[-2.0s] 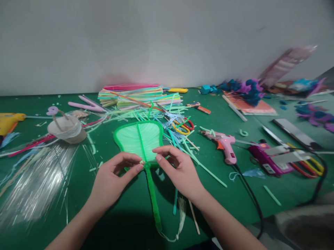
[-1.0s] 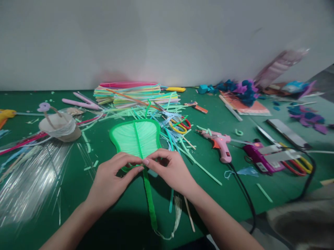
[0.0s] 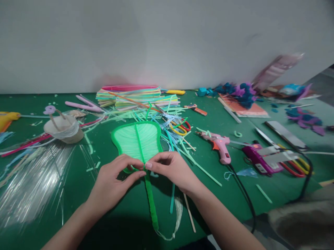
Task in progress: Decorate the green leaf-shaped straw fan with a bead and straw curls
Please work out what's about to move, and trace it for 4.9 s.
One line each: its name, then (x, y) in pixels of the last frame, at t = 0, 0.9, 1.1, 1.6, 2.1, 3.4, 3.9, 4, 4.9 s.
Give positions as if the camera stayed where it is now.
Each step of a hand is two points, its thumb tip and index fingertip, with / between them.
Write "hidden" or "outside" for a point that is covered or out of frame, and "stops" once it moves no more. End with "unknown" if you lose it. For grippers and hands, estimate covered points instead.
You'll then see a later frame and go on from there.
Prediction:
small gold bead: (145, 167) (151, 158) (151, 158) (149, 159) (141, 163) (144, 165) (144, 204) (144, 196) (143, 164)
right hand: (145, 166)/(146, 168) (151, 154)/(150, 161) (153, 152)/(151, 161) (151, 154)/(147, 160) (141, 160)/(142, 165) (143, 161)/(147, 166) (145, 205)/(146, 209) (148, 213)/(149, 216) (145, 163)/(144, 165)

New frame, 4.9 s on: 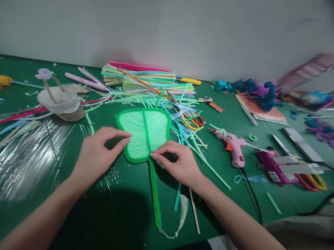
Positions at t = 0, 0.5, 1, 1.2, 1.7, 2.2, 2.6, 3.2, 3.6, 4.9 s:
left hand: (130, 140)/(131, 137) (129, 140)/(132, 137) (129, 140)/(131, 137) (129, 140)/(131, 137) (130, 140)/(132, 138) (131, 140)/(133, 137) (131, 141)/(134, 139) (130, 140)/(132, 137) (132, 140)/(134, 137) (135, 144)/(137, 137)
right hand: (153, 155)/(152, 157) (153, 156)/(150, 157) (153, 157)/(149, 157) (153, 157)/(150, 158) (153, 158)/(151, 158) (152, 159)/(149, 157) (151, 159)/(150, 160) (151, 162)/(149, 156) (154, 157)/(151, 158) (160, 152)/(157, 149)

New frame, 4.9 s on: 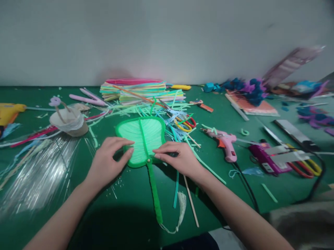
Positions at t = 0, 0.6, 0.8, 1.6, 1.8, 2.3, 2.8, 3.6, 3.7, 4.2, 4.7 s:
green leaf-shaped straw fan: (144, 144) (144, 144) (144, 144) (144, 144) (144, 144) (124, 118) (133, 98) (145, 99) (150, 100) (149, 113) (128, 126)
small gold bead: (149, 160) (149, 160) (149, 160) (149, 160) (149, 160) (136, 155) (149, 141) (159, 124) (162, 121) (158, 124) (131, 141)
left hand: (134, 151)/(135, 144) (124, 142)/(122, 151) (112, 135)/(109, 145) (144, 160)/(142, 154) (127, 141)/(117, 130) (105, 115)/(108, 108) (114, 95)/(117, 89) (108, 117)/(108, 121) (107, 118)/(101, 125) (111, 113)/(119, 112) (106, 118)/(108, 116)
right hand: (156, 155)/(153, 153) (154, 157)/(154, 156) (149, 164)/(150, 160) (151, 165)/(151, 154) (161, 148)/(163, 135) (163, 137)/(161, 123) (139, 147)/(138, 139) (157, 134)/(152, 148) (159, 131)/(154, 146) (154, 136)/(152, 138) unknown

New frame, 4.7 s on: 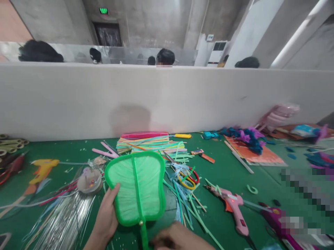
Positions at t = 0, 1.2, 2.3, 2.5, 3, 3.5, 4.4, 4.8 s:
green leaf-shaped straw fan: (138, 190) (156, 227) stops
small gold bead: (141, 223) outside stops
green straw with curled end: (178, 149) hidden (145, 190) (146, 188) (146, 187) (145, 186) (145, 188) (143, 189)
left hand: (121, 184)/(122, 176) (126, 217)/(127, 212) (142, 192)/(143, 194) (143, 195)/(143, 194) (142, 192)/(140, 198) (144, 191)/(141, 198) (137, 203)/(144, 199) (142, 203)/(137, 204)

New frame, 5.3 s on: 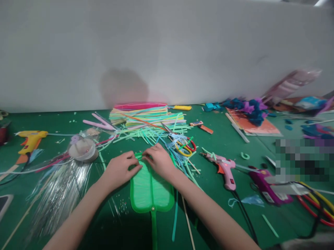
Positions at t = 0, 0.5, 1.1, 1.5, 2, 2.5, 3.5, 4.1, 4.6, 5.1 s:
green straw with curled end: (140, 156) (141, 156) (142, 156) (141, 155) (143, 154) (144, 154) (140, 154) (132, 151) (126, 148) (126, 148)
short green straw strip: hidden hidden hidden hidden hidden hidden hidden hidden (153, 155) (144, 155)
left hand: (139, 166)/(137, 168) (141, 167)/(141, 159) (142, 164)/(139, 158) (142, 166)/(140, 160) (140, 163)/(140, 155) (140, 164)/(141, 156) (134, 156)/(133, 157) (130, 150)/(131, 147) (147, 160)/(147, 163) (140, 160)/(138, 165)
right hand: (144, 157)/(144, 157) (147, 155)/(145, 156) (147, 156)/(145, 154) (147, 155)/(145, 154) (148, 154)/(146, 153) (149, 160)/(145, 158) (151, 153)/(149, 150) (182, 138)/(178, 136) (158, 151)/(159, 150) (148, 156)/(150, 156)

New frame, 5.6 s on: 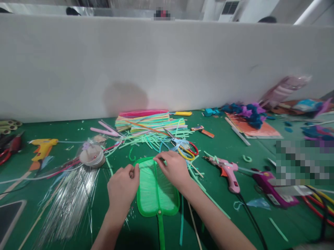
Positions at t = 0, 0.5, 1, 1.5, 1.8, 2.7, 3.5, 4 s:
short green straw strip: (147, 160) (150, 163) (154, 159) (154, 157) (155, 158) (158, 172) (160, 187) (161, 194)
left hand: (137, 166)/(134, 178) (140, 170)/(137, 170) (151, 160)/(146, 163) (150, 160)/(147, 169) (152, 159)/(147, 170) (148, 190)/(153, 189) (142, 181)/(147, 190) (146, 186)/(143, 204)
right hand: (156, 158)/(156, 160) (162, 159)/(162, 159) (156, 158)/(160, 160) (160, 159)/(163, 161) (160, 160)/(162, 162) (171, 167)/(165, 165) (175, 171)/(166, 181) (179, 178)/(171, 188)

